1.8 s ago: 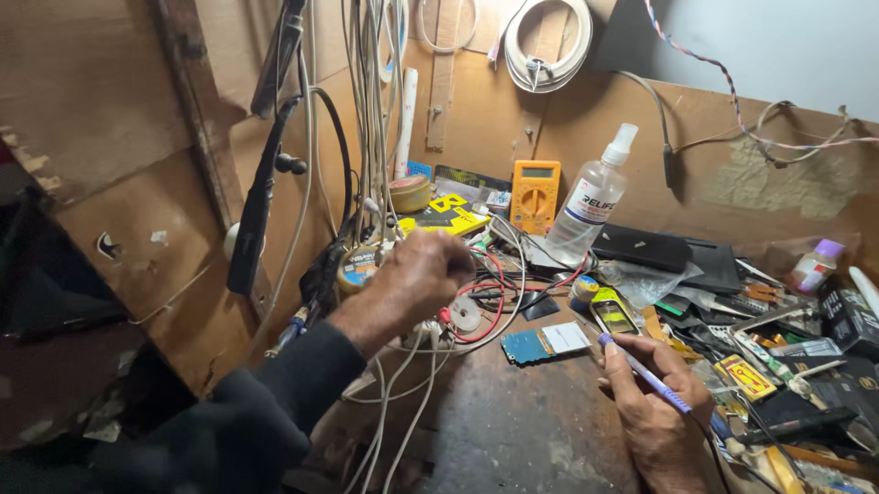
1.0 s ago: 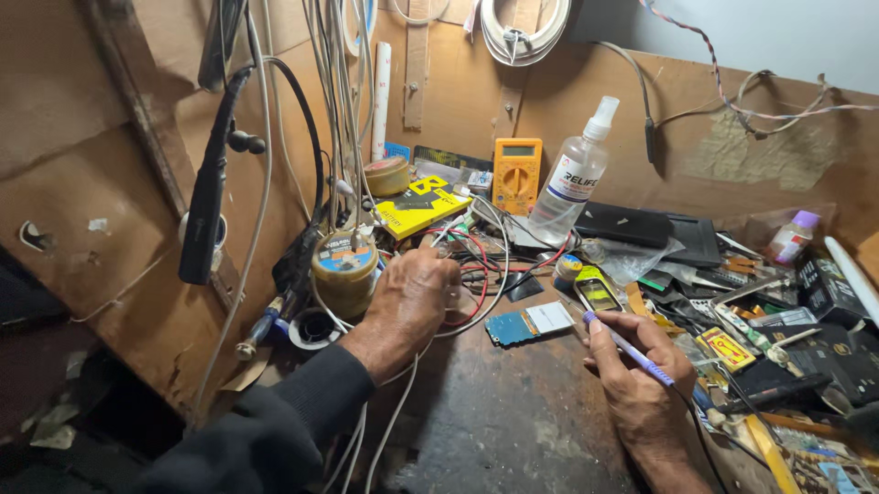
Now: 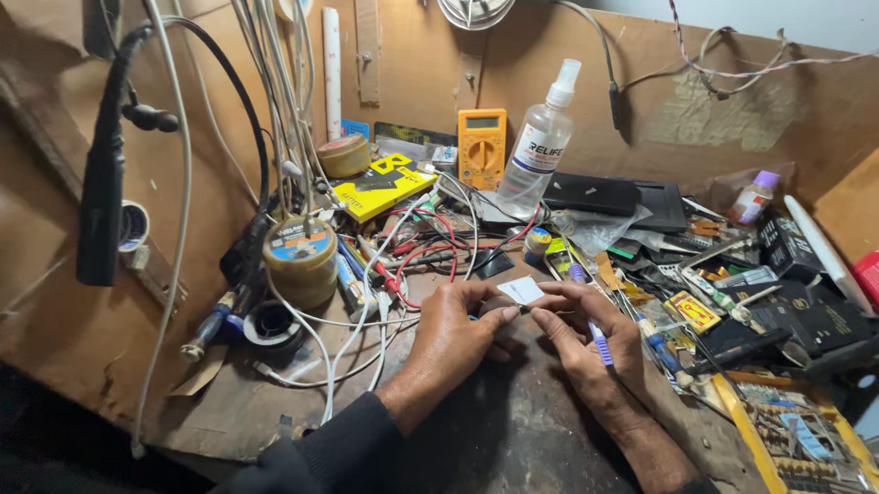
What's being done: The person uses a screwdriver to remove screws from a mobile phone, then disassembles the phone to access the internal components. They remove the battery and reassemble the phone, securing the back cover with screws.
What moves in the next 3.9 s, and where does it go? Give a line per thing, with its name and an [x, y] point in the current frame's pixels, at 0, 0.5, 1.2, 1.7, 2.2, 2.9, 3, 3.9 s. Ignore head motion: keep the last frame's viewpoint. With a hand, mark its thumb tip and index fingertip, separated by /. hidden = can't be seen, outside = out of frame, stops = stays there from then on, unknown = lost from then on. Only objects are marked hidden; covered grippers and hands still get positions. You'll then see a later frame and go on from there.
purple-handled soldering iron: [596, 336] [591, 317] [620, 258] [635, 231] [622, 229] [601, 240] [599, 242] [582, 251]
phone circuit board with screen: [508, 298] [505, 291] [532, 239] [547, 214] [540, 211] [532, 214] [528, 215] [515, 214]
left hand: [514, 311]/[517, 307] [497, 285]/[487, 286] [517, 237]/[497, 250] [528, 215]/[512, 226] [525, 215]/[510, 222] [521, 221]/[508, 229] [517, 220]/[504, 229] [504, 219]/[492, 230]
right hand: [541, 317]/[543, 289] [538, 301]/[544, 282] [571, 242]/[574, 228] [586, 216]/[589, 203] [577, 214]/[579, 204] [582, 228]/[577, 215] [578, 235]/[574, 224] [556, 244]/[556, 235]

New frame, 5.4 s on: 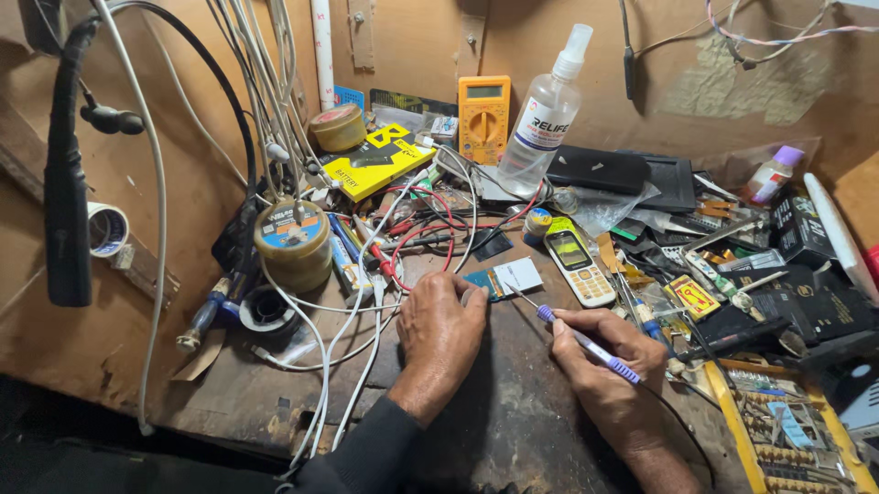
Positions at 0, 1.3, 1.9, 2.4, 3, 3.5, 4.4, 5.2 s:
purple-handled soldering iron: [586, 343] [583, 351] [580, 357] [573, 357] [572, 361] [589, 361] [578, 369] [575, 370]
right hand: [557, 329]/[558, 316] [554, 335]/[556, 322] [551, 341]/[553, 329] [543, 341]/[546, 330] [541, 346]/[545, 336] [559, 344]/[560, 334] [548, 351]/[552, 340] [545, 353]/[548, 341]

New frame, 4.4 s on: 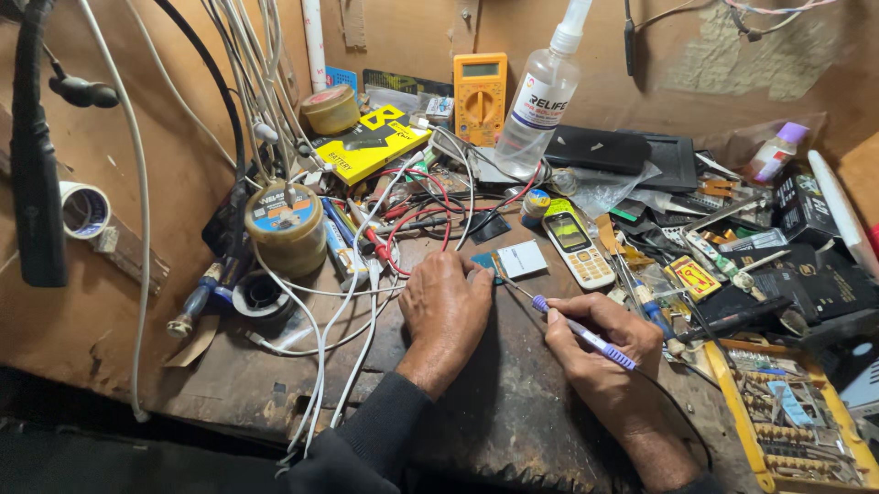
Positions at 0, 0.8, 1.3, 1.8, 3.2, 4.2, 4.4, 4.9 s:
purple-handled soldering iron: [582, 332] [578, 333] [578, 332] [603, 326] [578, 324] [578, 332] [580, 332] [589, 327]
left hand: [488, 272]/[470, 278] [488, 270]/[472, 276] [486, 271]/[472, 279] [498, 258]/[484, 265] [476, 260]/[468, 269] [477, 270]/[470, 276] stops
right hand: [551, 314]/[555, 304] [547, 317]/[550, 305] [546, 316]/[551, 307] [572, 306]/[573, 298] [545, 309]/[550, 298] [546, 316]/[548, 304] [552, 316]/[553, 306] [560, 311]/[562, 300]

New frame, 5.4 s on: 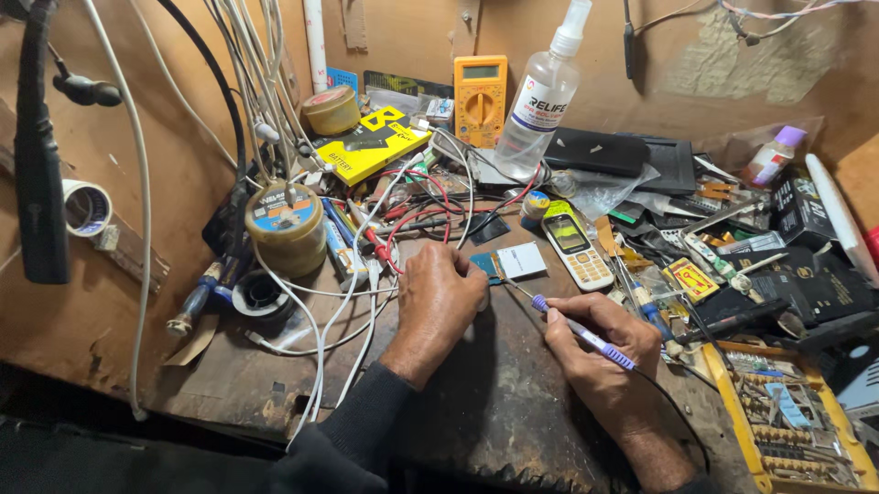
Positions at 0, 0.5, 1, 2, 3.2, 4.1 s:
purple-handled soldering iron: [581, 331] [576, 334] [573, 333] [595, 335] [561, 344] [556, 341]
small solder wire spool: [479, 298] [478, 300] [476, 299] [477, 304] [466, 308] [463, 308]
left hand: [474, 270]/[470, 280] [472, 272]/[467, 279] [471, 273]/[465, 281] [474, 276]/[463, 283] [459, 278]/[453, 286] [457, 278]/[454, 290]
right hand: [550, 315]/[551, 302] [545, 317]/[547, 307] [542, 317]/[543, 305] [563, 316]/[565, 305] [528, 328]/[530, 312] [526, 326]/[527, 312]

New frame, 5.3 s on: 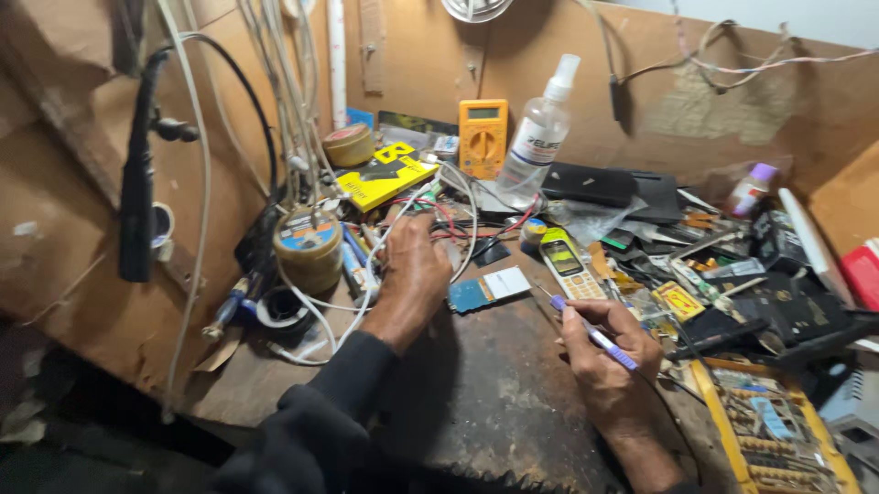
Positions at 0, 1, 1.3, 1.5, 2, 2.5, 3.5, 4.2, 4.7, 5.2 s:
purple-handled soldering iron: [593, 332] outside outside outside outside outside hidden hidden hidden hidden
phone circuit board with screen: [489, 290] [535, 323] [523, 330] [522, 330] [517, 317] [488, 296] [473, 294] [456, 293] [470, 301] [474, 308]
left hand: [438, 242]/[433, 220] [552, 331]/[551, 304] [532, 339]/[528, 309] [528, 336]/[524, 307] [515, 316]/[519, 288] [486, 315]/[482, 273] [447, 318]/[433, 263] [441, 320]/[424, 261] [442, 315]/[441, 252] [449, 296]/[450, 284]
right hand: [570, 314]/[571, 309] outside outside outside outside [867, 449]/[822, 442] [487, 294]/[513, 287] [494, 288]/[501, 297] [471, 286]/[490, 265] [472, 298]/[475, 295]

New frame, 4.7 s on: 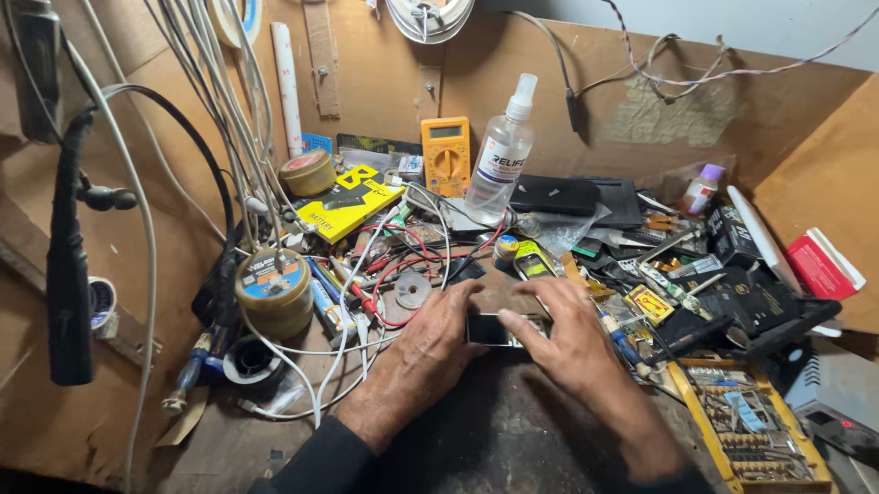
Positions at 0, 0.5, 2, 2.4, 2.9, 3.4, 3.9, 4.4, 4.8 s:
phone circuit board with screen: [504, 331] [503, 336] [495, 336] [506, 350] [514, 356] [511, 364] [511, 362] [511, 361] [509, 349]
white phone front cover with keypad: [540, 274] [540, 274] [540, 274] [540, 274] [550, 289] [566, 291] [484, 306] [437, 309] [429, 321]
left hand: [480, 351]/[476, 283] [481, 327]/[478, 313] [472, 321]/[472, 319] [475, 332]/[474, 331] [474, 323]/[474, 331] [461, 329]/[466, 330] [475, 323]/[475, 309] [428, 310]/[420, 296] [414, 326]/[385, 280]
right hand: [508, 316]/[524, 291] [504, 326]/[504, 322] [485, 316]/[483, 310] [523, 321]/[523, 319] [546, 326]/[573, 299] [566, 335]/[598, 309] [501, 358]/[516, 334] [520, 352]/[534, 332] [498, 366]/[520, 334]

